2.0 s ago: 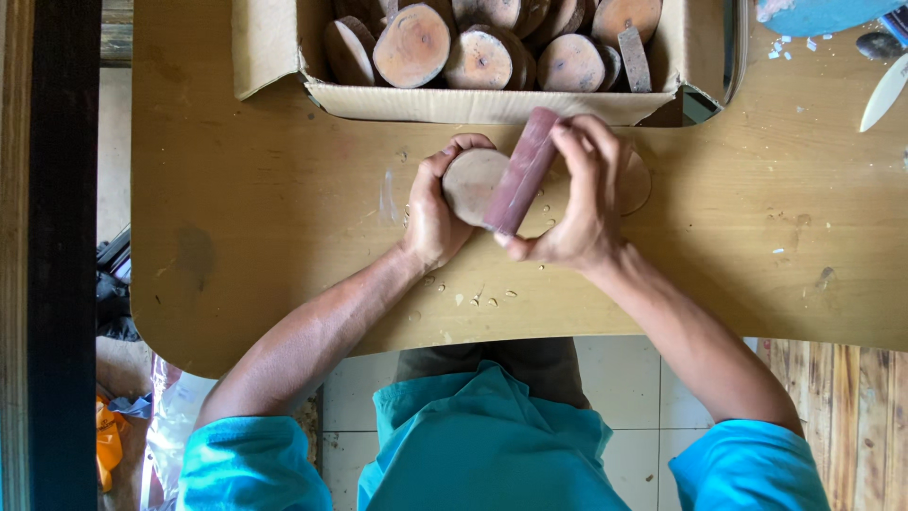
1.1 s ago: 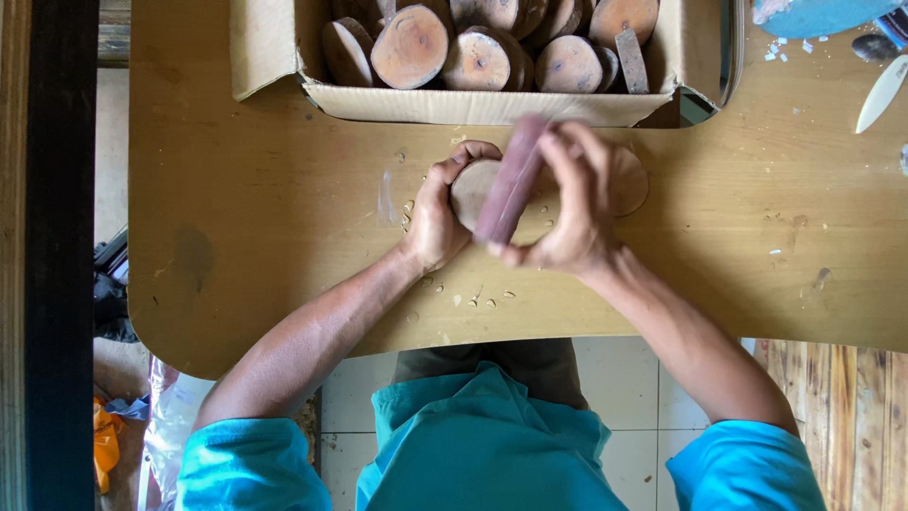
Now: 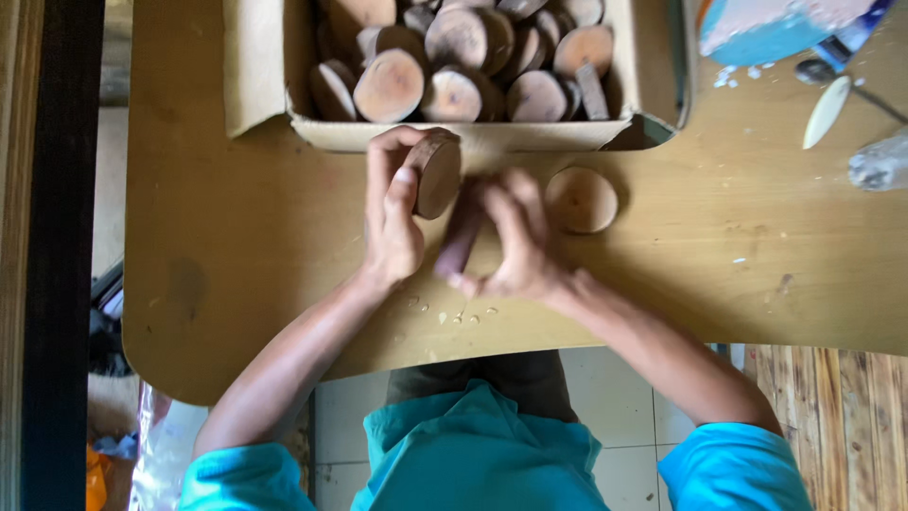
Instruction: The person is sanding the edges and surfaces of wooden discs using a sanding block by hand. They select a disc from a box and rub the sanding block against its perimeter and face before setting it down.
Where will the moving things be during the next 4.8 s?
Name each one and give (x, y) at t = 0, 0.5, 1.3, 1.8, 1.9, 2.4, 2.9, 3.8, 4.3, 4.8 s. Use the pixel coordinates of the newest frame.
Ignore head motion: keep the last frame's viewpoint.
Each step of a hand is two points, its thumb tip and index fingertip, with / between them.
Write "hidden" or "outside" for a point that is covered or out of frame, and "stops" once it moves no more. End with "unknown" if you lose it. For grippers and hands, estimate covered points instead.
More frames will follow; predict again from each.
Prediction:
maroon sanding block: (461, 230) (422, 318) (418, 317) (423, 305) (426, 302) (434, 291) (434, 290) (437, 289) (444, 286) (442, 300)
pale wooden disc: (437, 175) (551, 169) (571, 161) (582, 148) (598, 165) stops
dark-stained wooden disc: hidden outside outside outside outside outside outside hidden hidden (547, 38)
left hand: (403, 170)/(420, 135) (560, 213)/(563, 132) (563, 206)/(581, 129) (573, 188)/(590, 115) (566, 171)/(573, 120) (462, 9)/outside (463, 31)/outside outside outside (510, 42)/(500, 59)
right hand: (439, 280)/(469, 185) (441, 345)/(402, 276) (438, 354)/(384, 274) (440, 355)/(385, 256) (440, 348)/(393, 254) (453, 341)/(423, 254) (453, 342)/(421, 253) (453, 336)/(425, 253) (454, 333)/(429, 250) (464, 355)/(431, 263)

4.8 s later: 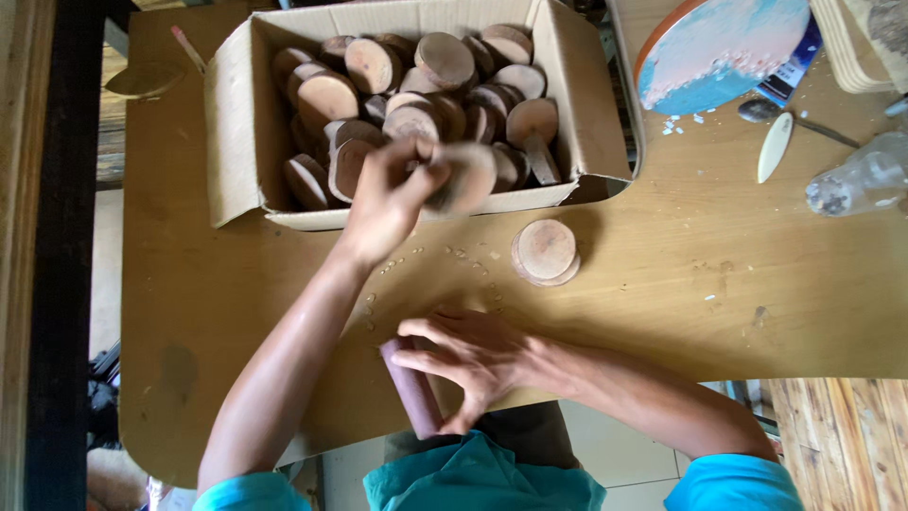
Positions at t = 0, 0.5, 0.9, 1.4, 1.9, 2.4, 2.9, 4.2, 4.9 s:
maroon sanding block: (411, 387) (450, 354) (454, 281) (459, 296) (440, 306) (437, 301) (430, 306) (453, 305) (456, 289)
dark-stained wooden disc: (458, 179) (423, 266) (432, 292) (426, 225) (459, 144) (449, 159) stops
large tan wooden disc: (328, 102) (328, 102) (328, 102) (328, 102) (328, 102) (328, 102) (331, 99) (360, 166) (437, 291)
left hand: (443, 164)/(437, 177) (410, 274)/(430, 216) (457, 342)/(454, 258) (438, 250)/(424, 184) (483, 172)/(442, 106) (446, 148)/(395, 90) (320, 122)/(321, 67) (341, 154)/(337, 127) (431, 339)/(432, 249)
right hand: (436, 439)/(398, 353) (481, 423)/(459, 324) (447, 348)/(472, 248) (457, 363)/(480, 265) (444, 362)/(458, 268) (442, 361)/(455, 265) (437, 365)/(446, 270) (454, 372)/(475, 272) (463, 366)/(477, 258)

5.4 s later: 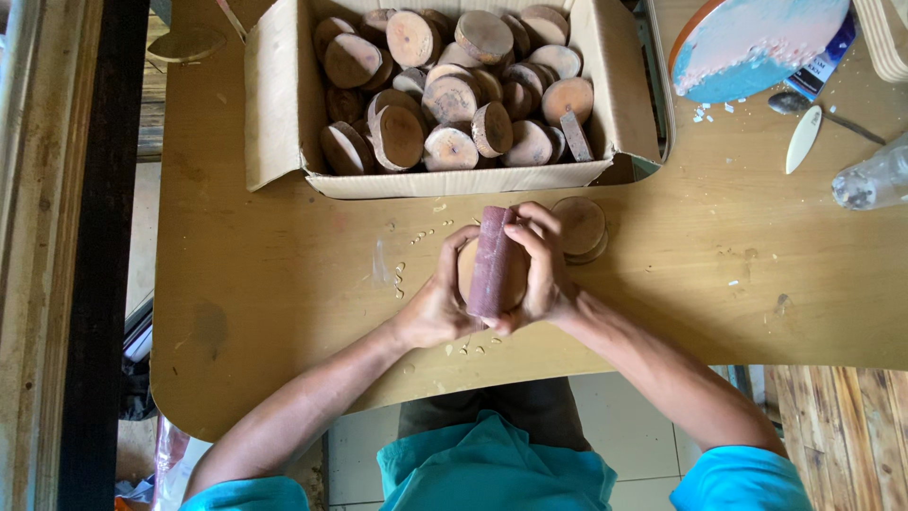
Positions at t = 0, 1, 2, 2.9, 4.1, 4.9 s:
maroon sanding block: (490, 261) (481, 271) (480, 239) (492, 220) (474, 247) (470, 260)
large tan wooden disc: (490, 270) (469, 254) (474, 257) (477, 261) (475, 256) (474, 265)
left hand: (493, 328)/(480, 228) (486, 314)/(468, 212) (486, 308)/(473, 213) (486, 310)/(474, 214) (480, 300)/(465, 205) (490, 313)/(478, 208)
right hand: (483, 330)/(511, 231) (474, 331)/(481, 241) (461, 292)/(495, 204) (469, 274)/(511, 191) (460, 305)/(488, 211) (463, 317)/(476, 232)

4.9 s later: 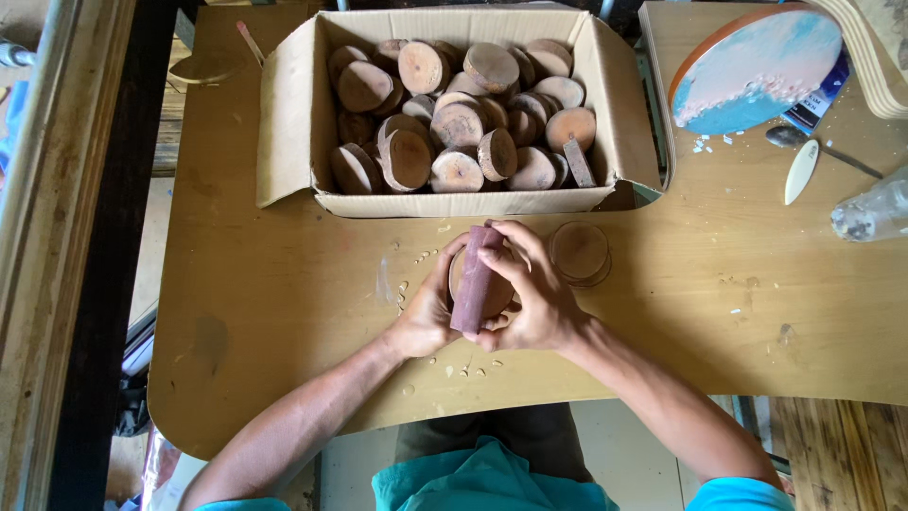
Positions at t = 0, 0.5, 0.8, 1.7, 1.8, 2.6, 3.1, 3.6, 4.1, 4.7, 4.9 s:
maroon sanding block: (475, 280) (481, 269) (486, 260) (495, 242) (490, 248) (508, 230) (507, 239) (493, 252) (500, 251) (485, 266) (517, 226)
right hand: (466, 336)/(482, 252) (466, 322)/(492, 240) (466, 307)/(499, 228) (479, 297)/(520, 206) (474, 301)/(509, 213) (485, 278)/(531, 202) (486, 289)/(524, 216) (475, 306)/(502, 227) (478, 300)/(511, 228) (466, 318)/(495, 244) (490, 269)/(535, 202)

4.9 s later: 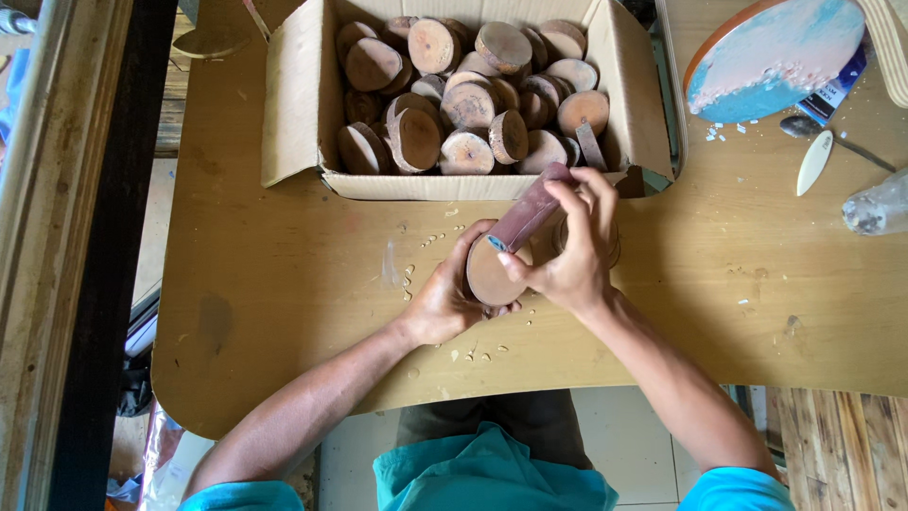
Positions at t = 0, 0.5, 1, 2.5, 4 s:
maroon sanding block: (529, 209) (517, 221) (518, 220) (511, 227) (496, 243)
right hand: (501, 252)/(549, 184) (490, 266)/(531, 202) (494, 266)/(521, 213) (487, 272)/(515, 221) (473, 293)/(495, 237)

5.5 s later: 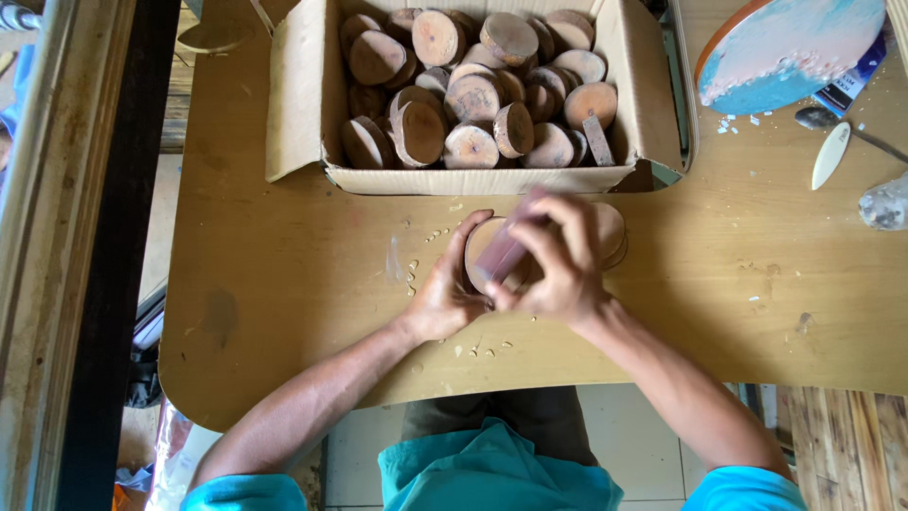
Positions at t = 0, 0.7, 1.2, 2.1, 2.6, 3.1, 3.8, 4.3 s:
maroon sanding block: (511, 238) (520, 226) (521, 230) (527, 217) (521, 225) (509, 243) (522, 232) (526, 229)
large tan wooden disc: (495, 255) (489, 250) (487, 247) (502, 265) (501, 263) (487, 246) stops
left hand: (499, 304)/(485, 211) (492, 291)/(468, 204) (502, 299)/(473, 203) (517, 308)/(499, 219) (513, 308)/(494, 217) (493, 292)/(469, 201) stops
right hand: (485, 284)/(512, 229) (498, 275)/(522, 216) (493, 278)/(523, 222) (500, 263)/(535, 207) (491, 274)/(530, 213) (484, 289)/(511, 235) (499, 271)/(529, 218) (507, 266)/(535, 217)

